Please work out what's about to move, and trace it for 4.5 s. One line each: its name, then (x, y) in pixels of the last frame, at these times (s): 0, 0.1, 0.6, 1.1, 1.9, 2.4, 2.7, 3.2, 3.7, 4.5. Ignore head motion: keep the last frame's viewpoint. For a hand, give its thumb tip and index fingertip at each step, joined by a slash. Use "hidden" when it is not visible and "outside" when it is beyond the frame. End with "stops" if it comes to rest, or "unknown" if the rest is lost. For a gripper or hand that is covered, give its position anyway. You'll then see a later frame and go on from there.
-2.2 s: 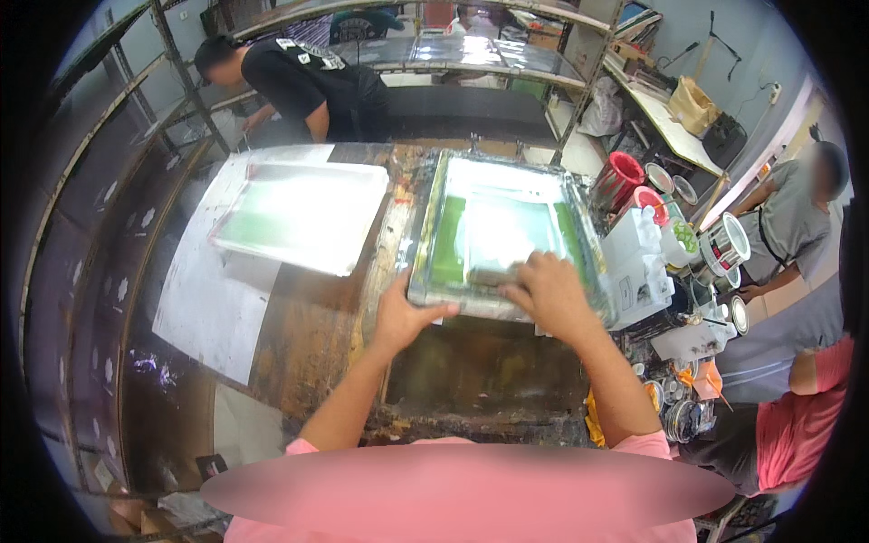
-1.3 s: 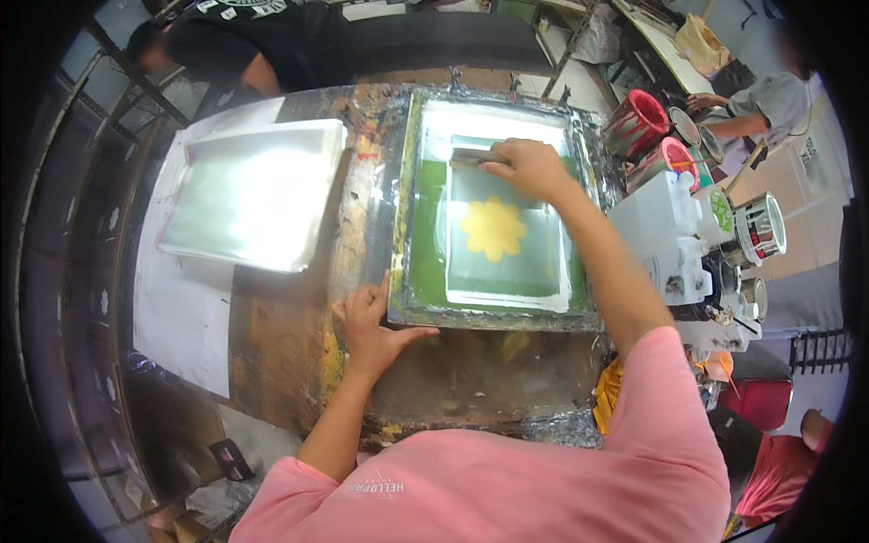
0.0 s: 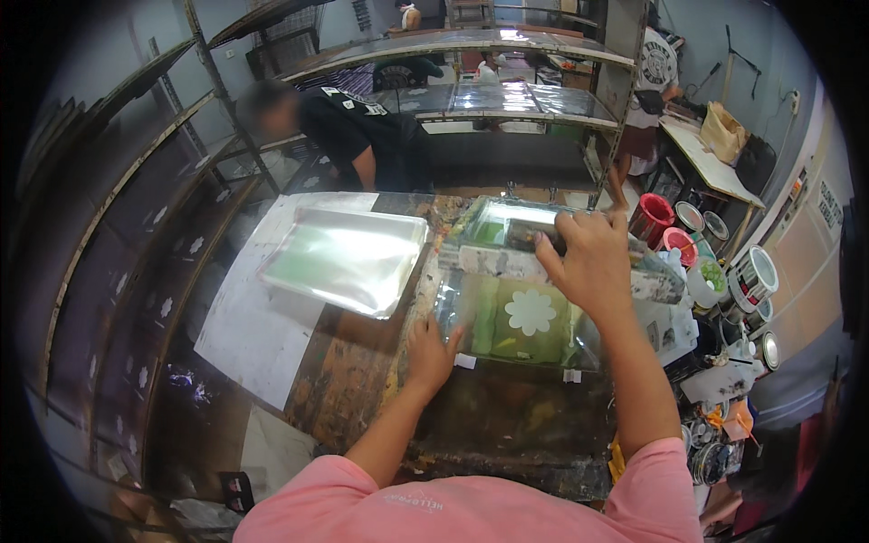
screen printing frame with green mesh: (550, 244) (553, 237) (553, 228) (546, 228) (562, 237) (564, 230) (568, 229) (560, 221) (553, 230) (539, 296)
wooden squeegee: (546, 239) (553, 220) (553, 190) (556, 198) (548, 205) (546, 185) (548, 183) (548, 187) (547, 191) (520, 362)
clear plastic sheet: (523, 315) (523, 313) (531, 287) (385, 251) (341, 185) hidden hidden hidden hidden hidden
clear plastic sheet: hidden hidden hidden hidden (346, 258) (442, 292) (515, 305) (526, 313) (520, 310) hidden
left hand: (458, 333)/(427, 308) (453, 342)/(435, 324) (456, 268)/(454, 266) (315, 236)/(312, 241) (338, 284)/(334, 282) (487, 327)/(481, 321) (556, 396)/(553, 338) (562, 412)/(567, 353) (562, 408)/(569, 355) (477, 383)/(453, 348)
right hand: (541, 239)/(562, 232) (543, 224)/(565, 218) (547, 194)/(572, 199) (553, 201)/(575, 203) (538, 207)/(563, 209) (540, 187)/(566, 187) (545, 186)/(573, 195) (544, 176)/(569, 188) (541, 193)/(573, 196) (519, 374)/(529, 361)

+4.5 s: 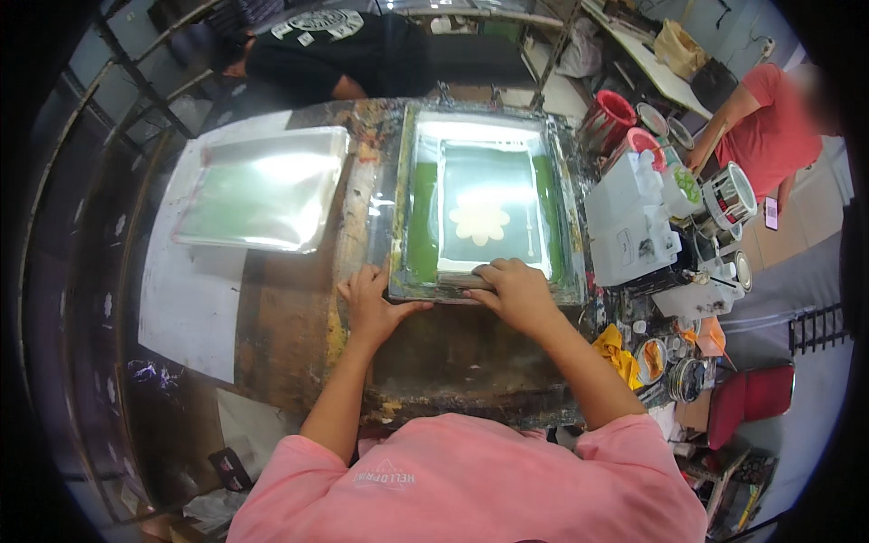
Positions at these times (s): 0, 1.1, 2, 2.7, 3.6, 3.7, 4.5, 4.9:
screen printing frame with green mesh: (485, 201) (483, 203) (520, 131) (490, 118) (492, 124) (488, 123) (509, 112) (496, 113)
wooden squeegee: (472, 280) (475, 194) (498, 100) (494, 79) (495, 79) (493, 80) hidden hidden
clear plastic sheet: hidden hidden (471, 221) (372, 166) (262, 101) (262, 101) hidden hidden
clear plastic sheet: hidden hidden hidden hidden (269, 196) (281, 197) (474, 225) (474, 226)
left hand: (427, 308)/(393, 271) (428, 312)/(383, 256) (399, 265)/(383, 253) (269, 169)/(272, 177) (290, 199)/(292, 204) (315, 206)/(313, 212) (540, 323)/(519, 254) (539, 317)/(521, 252)
right hand: (473, 294)/(482, 277) (470, 207)/(484, 195) (487, 100)/(520, 100) (498, 83)/(528, 85) (493, 84)/(528, 84) (490, 84)/(526, 83) (492, 57)/(530, 77) (493, 69)/(528, 78)

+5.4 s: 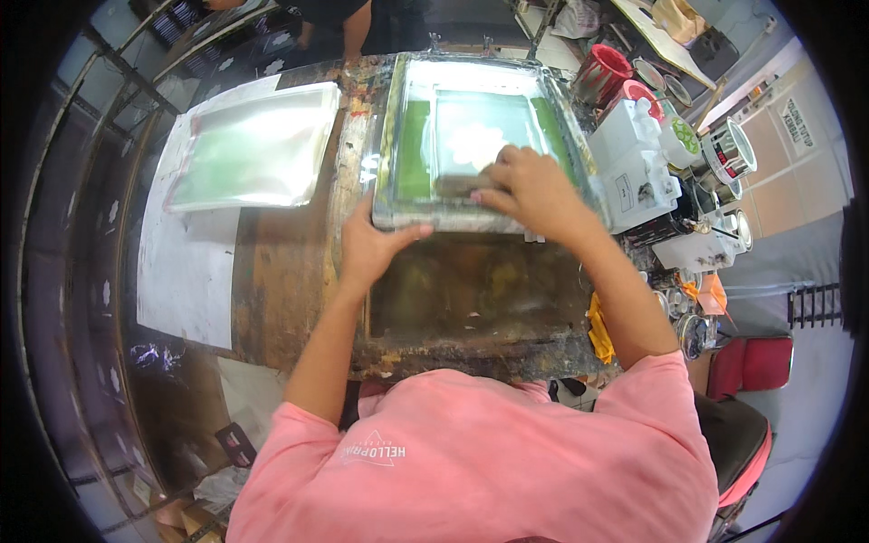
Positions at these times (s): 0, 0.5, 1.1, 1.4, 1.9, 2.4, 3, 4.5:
screen printing frame with green mesh: (482, 140) (479, 156) (479, 154) (481, 152) (508, 101) (513, 56) (474, 55) (500, 63)
wooden squeegee: (475, 186) (465, 175) (463, 109) (471, 213) (488, 69) (482, 10) (493, 20) (480, 20)
clear plastic sheet: hidden hidden hidden hidden (479, 166) (482, 158) (329, 114) (335, 43)
left hand: (433, 226)/(391, 183) (425, 266)/(388, 223) (427, 263)/(379, 207) (427, 255)/(378, 204) (400, 167)/(360, 138) (401, 175)/(398, 175) (229, 129)/(233, 138) (516, 261)/(494, 202)
right hand: (480, 193)/(493, 173) (465, 189)/(477, 175) (460, 120)/(474, 112) (472, 215)/(492, 198) (484, 75)/(515, 68) (492, 6)/(526, 23) (498, 23)/(530, 25) (491, 17)/(526, 31)

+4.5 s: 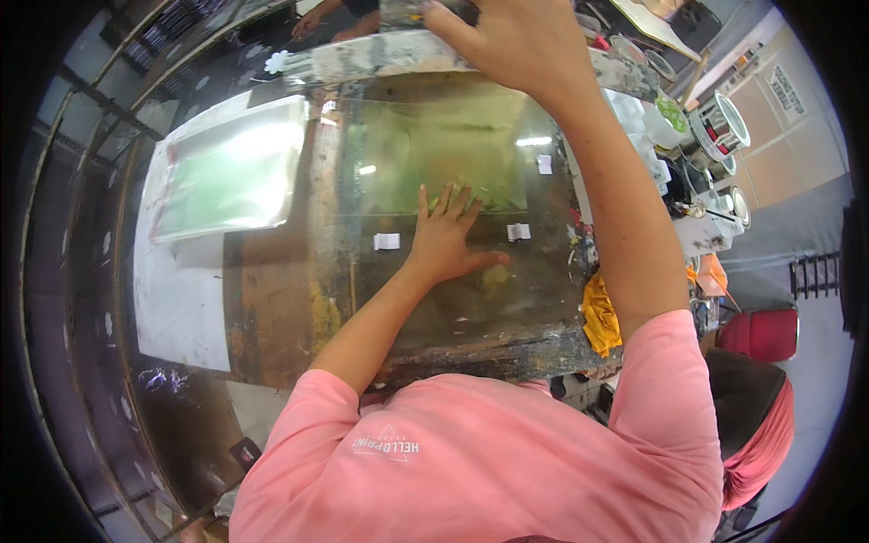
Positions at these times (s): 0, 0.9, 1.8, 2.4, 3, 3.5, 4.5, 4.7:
screen printing frame with green mesh: (455, 57) (445, 47) (461, 62) (455, 150) (455, 152) (455, 151) (477, 103) (461, 139)
wooden squeegee: (428, 14) hidden (432, 29) (453, 231) (430, 91) (443, 167) (436, 54) (448, 160)
clear plastic sheet: (432, 156) (445, 173) (441, 171) hidden hidden hidden (460, 164) hidden
left hand: (502, 258)/(475, 199) (522, 271)/(502, 210) (502, 237)/(473, 187) (408, 266)/(366, 225) (408, 272)/(357, 219) (407, 264)/(353, 216) (337, 173)/(299, 146) (382, 203)/(342, 170)
right hand: (437, 9)/(480, 19) (430, 1)/(476, 11) (438, 23)/(479, 24) (457, 247)/(464, 226) (425, 96)/(444, 88) (442, 178)/(457, 161) (434, 59)/(467, 41) (448, 172)/(470, 144)

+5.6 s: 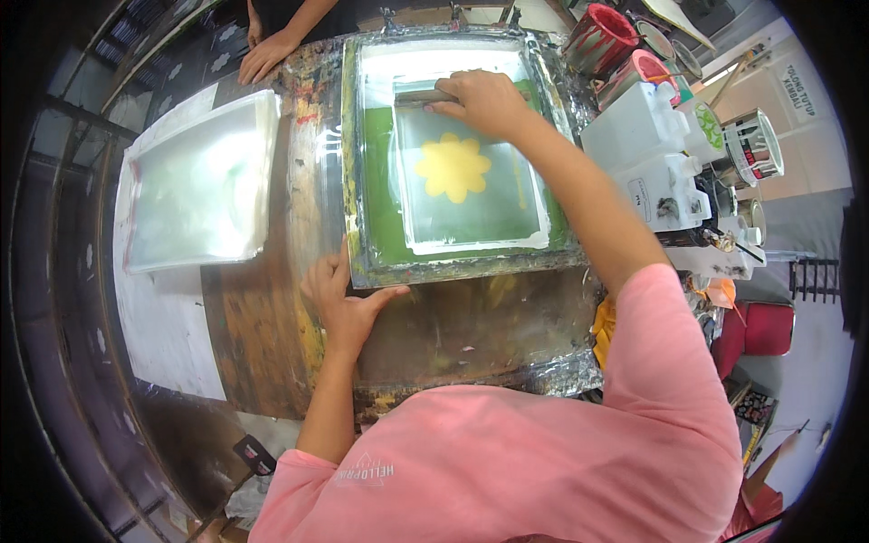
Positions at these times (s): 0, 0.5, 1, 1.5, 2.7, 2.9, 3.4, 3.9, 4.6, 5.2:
screen printing frame with green mesh: (456, 153) (456, 155) (465, 156) (494, 83) (431, 60) (430, 54) (437, 62) (498, 55) (456, 53) (456, 127)
wooden squeegee: (432, 96) (431, 87) (453, 231) (446, 14) (463, 3) (467, 3) (464, 4) hidden hidden (464, 119)
clear plastic sheet: hidden hidden hidden (475, 204) (173, 211) (44, 256) (44, 256) (44, 256) hidden hidden
clear plastic sheet: hidden hidden hidden hidden hidden (186, 211) (190, 208) (443, 175) (440, 179) (448, 216)
left hand: (402, 291)/(348, 242) (406, 289)/(339, 236) (384, 257)/(328, 216) (351, 238)/(324, 228) (168, 200)/(144, 205) (227, 229)/(200, 208) (222, 205)/(228, 191) (522, 266)/(491, 189) (541, 278)/(512, 199) (385, 213)/(338, 156)
right hand: (430, 108)/(448, 95) (431, 99)/(444, 87) (461, 238)/(482, 208) (457, 17)/(514, 19) (480, 6)/(525, 1) (478, 6)/(525, 2) (470, 11)/(517, 1) outside outside (468, 132)/(508, 107)

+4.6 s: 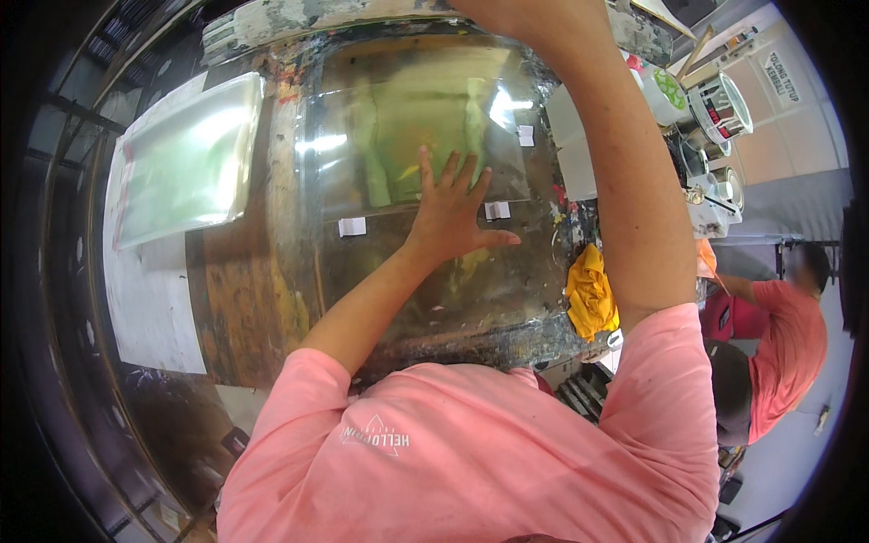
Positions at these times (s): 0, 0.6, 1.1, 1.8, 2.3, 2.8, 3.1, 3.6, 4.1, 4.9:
screen printing frame with green mesh: (414, 14) (419, 80) (430, 122) (433, 119) (429, 120) (451, 69) (438, 18) outside (387, 3) (397, 9)
wooden squeegee: hidden (424, 71) (429, 210) (408, 35) (420, 116) (429, 59) outside outside outside outside
clear plastic sheet: (414, 147) (412, 163) (412, 163) (412, 163) (412, 163) (412, 163) (419, 141) (398, 100) (224, 115) (221, 41)
left hand: (514, 243)/(485, 167) (353, 155)/(317, 116) (383, 249)/(333, 201) (385, 254)/(318, 196) (382, 246)/(318, 196) (332, 138)/(272, 111) (333, 206)/(309, 192) (269, 106)/(273, 110) (159, 154)/(140, 157) (267, 156)/(269, 154)
right hand: outside (425, 79)/(466, 62) (438, 227)/(443, 201) (403, 44)/(420, 32) (416, 128)/(437, 111) (428, 63)/(463, 48) outside outside outside outside

